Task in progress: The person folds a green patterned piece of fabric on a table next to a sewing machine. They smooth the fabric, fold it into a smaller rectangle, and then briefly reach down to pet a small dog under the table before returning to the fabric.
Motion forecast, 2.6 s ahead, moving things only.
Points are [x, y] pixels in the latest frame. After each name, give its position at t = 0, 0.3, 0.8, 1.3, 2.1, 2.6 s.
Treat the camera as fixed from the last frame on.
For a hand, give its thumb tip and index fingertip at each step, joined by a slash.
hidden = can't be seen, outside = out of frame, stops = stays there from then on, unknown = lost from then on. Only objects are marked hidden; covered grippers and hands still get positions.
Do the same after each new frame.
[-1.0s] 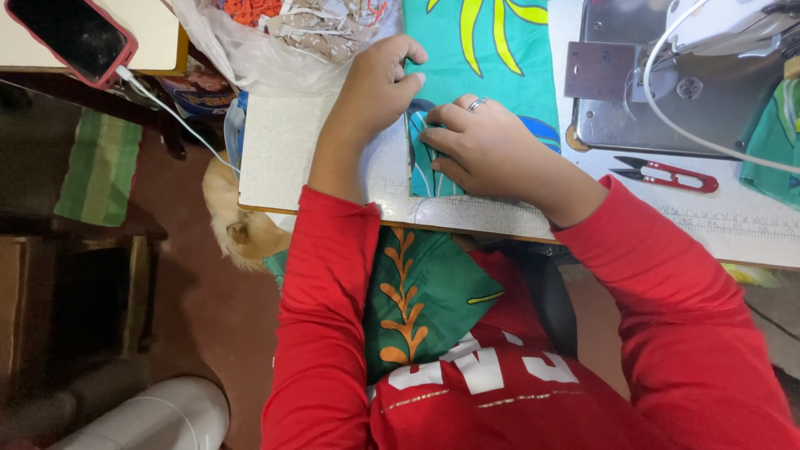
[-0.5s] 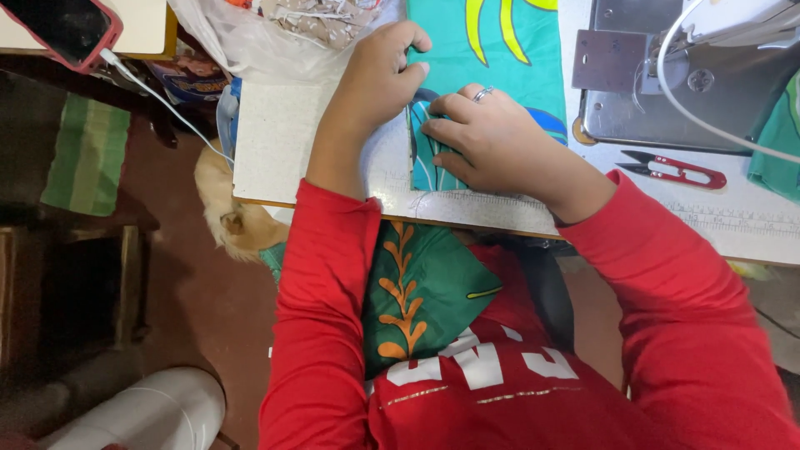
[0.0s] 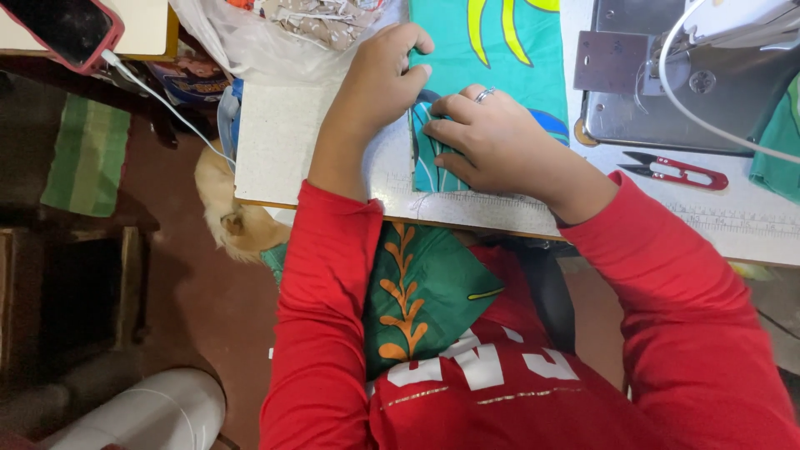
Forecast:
folded teal patterned fabric: [488, 79] [489, 80] [488, 78] [488, 76] [484, 106] [496, 121]
left hand: [421, 70]/[429, 55] [421, 70]/[429, 56] [423, 70]/[429, 54] [417, 68]/[428, 57] [396, 91]/[406, 72] [467, 82]/[484, 57]
right hand: [438, 156]/[428, 131] [439, 157]/[429, 131] [439, 154]/[429, 131] [437, 154]/[428, 130] [427, 193]/[412, 142] [444, 214]/[421, 173]

